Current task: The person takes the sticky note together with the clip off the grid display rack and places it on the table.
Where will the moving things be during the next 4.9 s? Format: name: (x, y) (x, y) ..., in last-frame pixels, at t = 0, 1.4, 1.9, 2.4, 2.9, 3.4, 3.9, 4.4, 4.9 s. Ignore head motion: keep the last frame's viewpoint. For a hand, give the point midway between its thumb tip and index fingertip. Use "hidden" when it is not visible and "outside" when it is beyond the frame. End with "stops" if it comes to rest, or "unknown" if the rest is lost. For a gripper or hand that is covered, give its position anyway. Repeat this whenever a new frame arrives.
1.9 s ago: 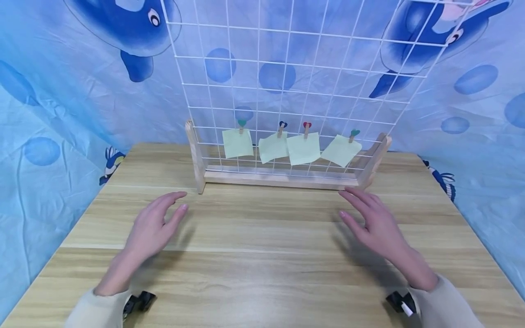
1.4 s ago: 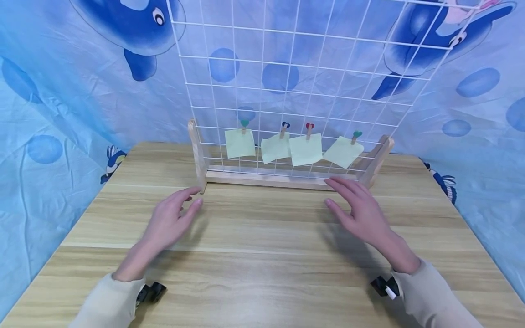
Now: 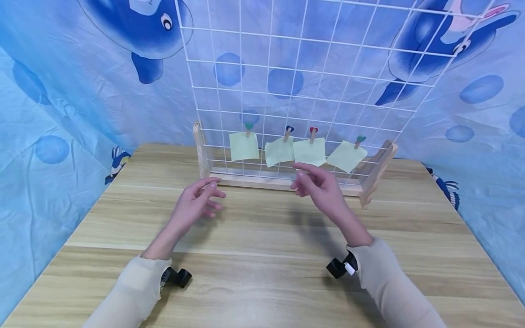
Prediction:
left hand: (214, 182) (213, 161) (217, 160) (221, 156) (229, 156) (231, 159) stops
right hand: (291, 170) (266, 138) (260, 128) (252, 121) (242, 121) stops

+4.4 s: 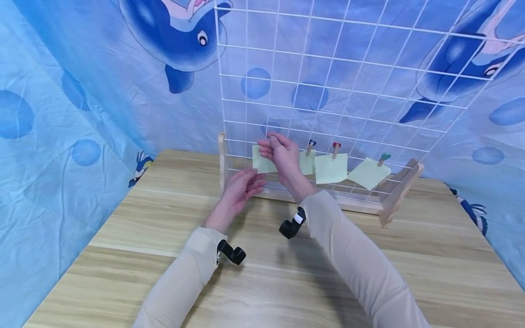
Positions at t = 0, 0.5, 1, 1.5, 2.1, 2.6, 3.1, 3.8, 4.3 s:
pale green sticky note: (262, 160) (263, 161) (265, 162) (267, 166) (269, 168) (262, 172) (261, 176) (247, 187) (233, 195)
wooden clip with green heart: (272, 139) (272, 139) (274, 138) (278, 138) (291, 145) (307, 157) (320, 171) (332, 189) (343, 202)
left hand: (252, 170) (255, 169) (256, 171) (255, 176) (254, 180) (248, 185) (245, 189) (229, 198) (214, 206)
right hand: (263, 134) (264, 134) (265, 131) (269, 133) (283, 141) (301, 154) (314, 169) (325, 187) (336, 202)

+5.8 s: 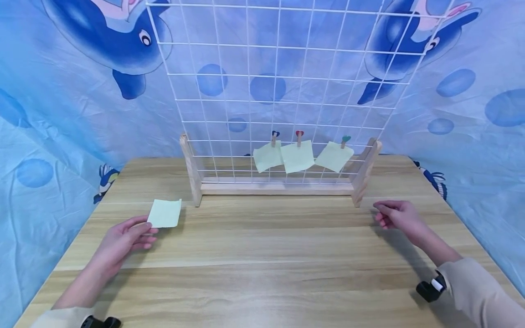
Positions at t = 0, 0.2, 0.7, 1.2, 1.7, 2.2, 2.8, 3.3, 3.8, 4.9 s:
pale green sticky note: (165, 213) (165, 214) (169, 218) (173, 221) stops
left hand: (142, 221) (141, 223) (144, 225) (145, 229) (144, 222) (157, 215) (173, 210) (186, 209) (195, 207) (230, 190)
right hand: (374, 205) (379, 209) (381, 211) (380, 210) (376, 202) (365, 197) (347, 193) (333, 192) (319, 190) (298, 185)

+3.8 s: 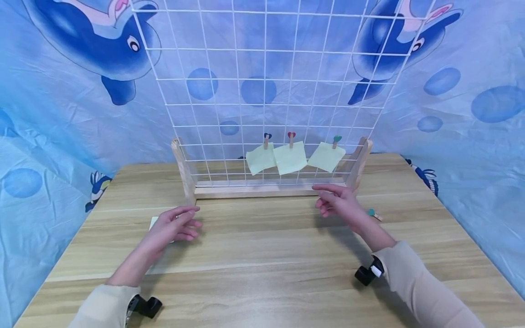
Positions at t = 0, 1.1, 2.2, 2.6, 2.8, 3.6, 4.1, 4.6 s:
left hand: (189, 212) (224, 193) (245, 174) (246, 171) (248, 168) (253, 165) (254, 169) (254, 170)
right hand: (312, 191) (291, 186) (273, 161) (268, 150) (266, 145) (261, 137) stops

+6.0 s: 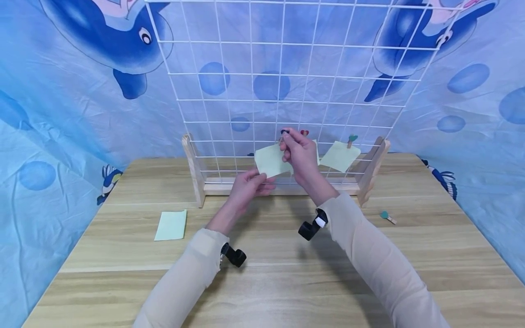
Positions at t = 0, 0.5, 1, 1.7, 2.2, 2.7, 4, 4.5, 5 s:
pale green sticky note: (271, 161) (271, 165) (270, 169) (262, 175) (255, 182) (249, 193) (229, 217) (224, 224) (223, 229)
wooden clip with dark blue heart: (284, 136) (285, 142) (287, 147) (291, 157) (303, 168) (317, 173) (350, 208) (367, 220) (376, 230)
left hand: (264, 174) (263, 179) (260, 184) (250, 193) (239, 199) (233, 207) (210, 223) (204, 228) (201, 230)
right hand: (277, 131) (278, 137) (282, 143) (286, 153) (299, 164) (310, 172) (344, 208) (364, 220) (372, 230)

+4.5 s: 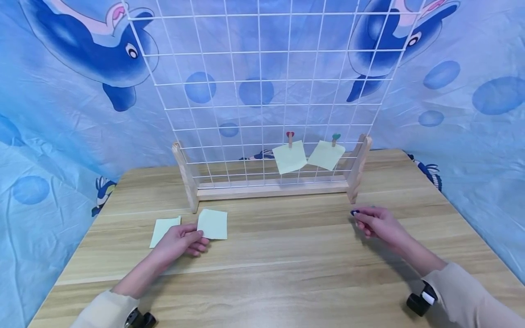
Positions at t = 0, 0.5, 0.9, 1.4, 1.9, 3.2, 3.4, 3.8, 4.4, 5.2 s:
wooden clip with dark blue heart: (354, 215) (364, 225) (368, 224) (369, 226) (367, 227) hidden hidden hidden hidden hidden
left hand: (197, 232) (194, 234) (192, 233) (192, 233) (198, 231) (230, 225) (234, 222) (241, 212) (258, 193) (271, 173)
right hand: (352, 215) (361, 224) (366, 224) (367, 219) (360, 213) (313, 197) (309, 194) (302, 182) (292, 157) (288, 143)

